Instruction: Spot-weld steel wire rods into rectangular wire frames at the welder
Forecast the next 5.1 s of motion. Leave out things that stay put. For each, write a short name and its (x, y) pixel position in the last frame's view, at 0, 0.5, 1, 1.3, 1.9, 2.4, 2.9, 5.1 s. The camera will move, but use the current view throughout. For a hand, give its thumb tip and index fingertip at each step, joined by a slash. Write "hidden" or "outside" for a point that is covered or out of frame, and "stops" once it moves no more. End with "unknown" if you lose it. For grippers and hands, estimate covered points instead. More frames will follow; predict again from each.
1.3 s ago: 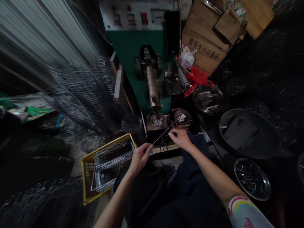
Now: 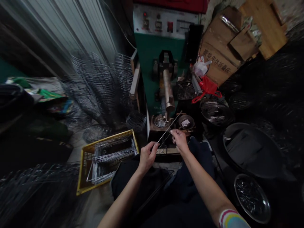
rectangular wire frame: (168, 132) (165, 128) (165, 127) (164, 127) (165, 128) (169, 122) (168, 124) hidden
short metal pin: (170, 131) (167, 128) (167, 127) (167, 125) (167, 126) (170, 121) (172, 123) hidden
left hand: (158, 144)/(160, 146) (155, 143)/(157, 144) (155, 141)/(157, 142) (155, 139)/(158, 140) (156, 138)/(159, 141) (159, 131)/(160, 135) (159, 131)/(161, 134) (116, 168)/(113, 166)
right hand: (171, 131)/(172, 134) (168, 128)/(169, 131) (168, 128)/(170, 130) (168, 126)/(170, 128) (169, 125)/(171, 128) (172, 121)/(174, 124) (174, 122)/(177, 127) unknown

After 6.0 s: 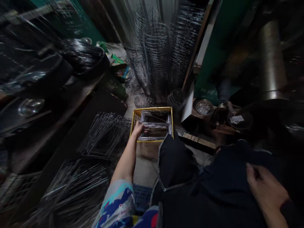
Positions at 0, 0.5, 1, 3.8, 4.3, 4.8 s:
rectangular wire frame: (153, 124) (129, 114) (147, 116) hidden hidden hidden
left hand: (143, 122)/(143, 123) (100, 125)/(107, 119) (84, 143)/(99, 126) unknown
right hand: (248, 166)/(249, 167) (260, 175)/(260, 175) (271, 185)/(269, 185) outside outside outside

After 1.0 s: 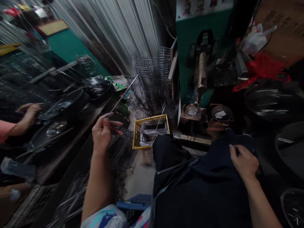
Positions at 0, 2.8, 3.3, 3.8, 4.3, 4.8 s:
rectangular wire frame: (138, 108) hidden hidden hidden (213, 158) (198, 136)
straight steel rod: hidden hidden hidden hidden (260, 158) (244, 146)
right hand: (232, 146)/(233, 148) (296, 153)/(292, 155) (300, 154)/(303, 151) (297, 163)/(302, 158) (277, 165)/(286, 157) (255, 164)/(263, 150)

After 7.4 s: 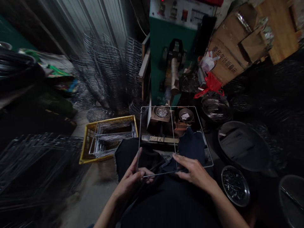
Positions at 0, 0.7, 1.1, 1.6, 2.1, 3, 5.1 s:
rectangular wire frame: (172, 139) (171, 138) (168, 102) (165, 90) (163, 89) (164, 90) hidden
straight steel rod: (173, 136) (172, 137) (169, 102) (165, 89) (163, 88) (164, 89) hidden
left hand: (145, 171)/(140, 152) (144, 170)/(142, 151) (148, 125)/(143, 112) (147, 108)/(142, 98) stops
right hand: (179, 174)/(172, 155) (178, 171)/(171, 153) (172, 126)/(173, 114) (173, 107)/(172, 99) (172, 106)/(172, 100) (181, 101)/(184, 96) (238, 178)/(237, 179)

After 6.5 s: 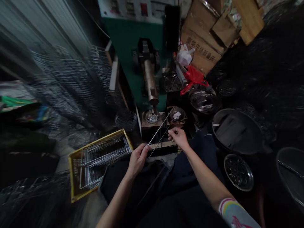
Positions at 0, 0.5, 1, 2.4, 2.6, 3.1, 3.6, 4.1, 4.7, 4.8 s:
rectangular wire frame: (160, 132) (155, 126) (154, 122) (151, 120) (154, 118) (154, 118) (143, 138) (70, 161) hidden hidden
short metal pin: (168, 132) (156, 129) (155, 123) (154, 118) (158, 117) (156, 116) hidden hidden hidden hidden
left hand: (148, 147)/(150, 151) (144, 145)/(146, 150) (143, 140)/(146, 144) (141, 134)/(144, 138) (142, 130)/(146, 134) (142, 127)/(146, 131) (143, 144)/(143, 146) (39, 189)/(54, 182) (96, 181)/(97, 183) (110, 197)/(111, 200)
right hand: (168, 131)/(170, 134) (156, 127)/(158, 129) (156, 123)/(159, 124) (155, 118)/(159, 121) (158, 117)/(160, 118) (159, 117)/(161, 120) (155, 169)/(160, 170) (159, 176)/(160, 177) (160, 175)/(160, 175) (162, 172)/(161, 171)

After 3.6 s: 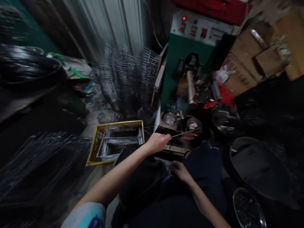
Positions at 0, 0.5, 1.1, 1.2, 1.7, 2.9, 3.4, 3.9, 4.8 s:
rectangular wire frame: (169, 134) (105, 131) hidden hidden hidden hidden hidden hidden hidden
rectangular wire frame: hidden hidden hidden hidden (150, 194) hidden (171, 156) (207, 125) (180, 172)
straight steel rod: hidden hidden hidden hidden hidden hidden hidden (281, 137) (226, 159)
left hand: (168, 139)/(166, 142) (83, 143)/(90, 143) (115, 156)/(115, 158) (125, 174)/(123, 177) (142, 196)/(135, 204) unknown
right hand: (169, 167)/(171, 170) (168, 175)/(168, 177) (168, 175)/(168, 175) (171, 173)/(170, 172) (224, 158)/(223, 157) unknown

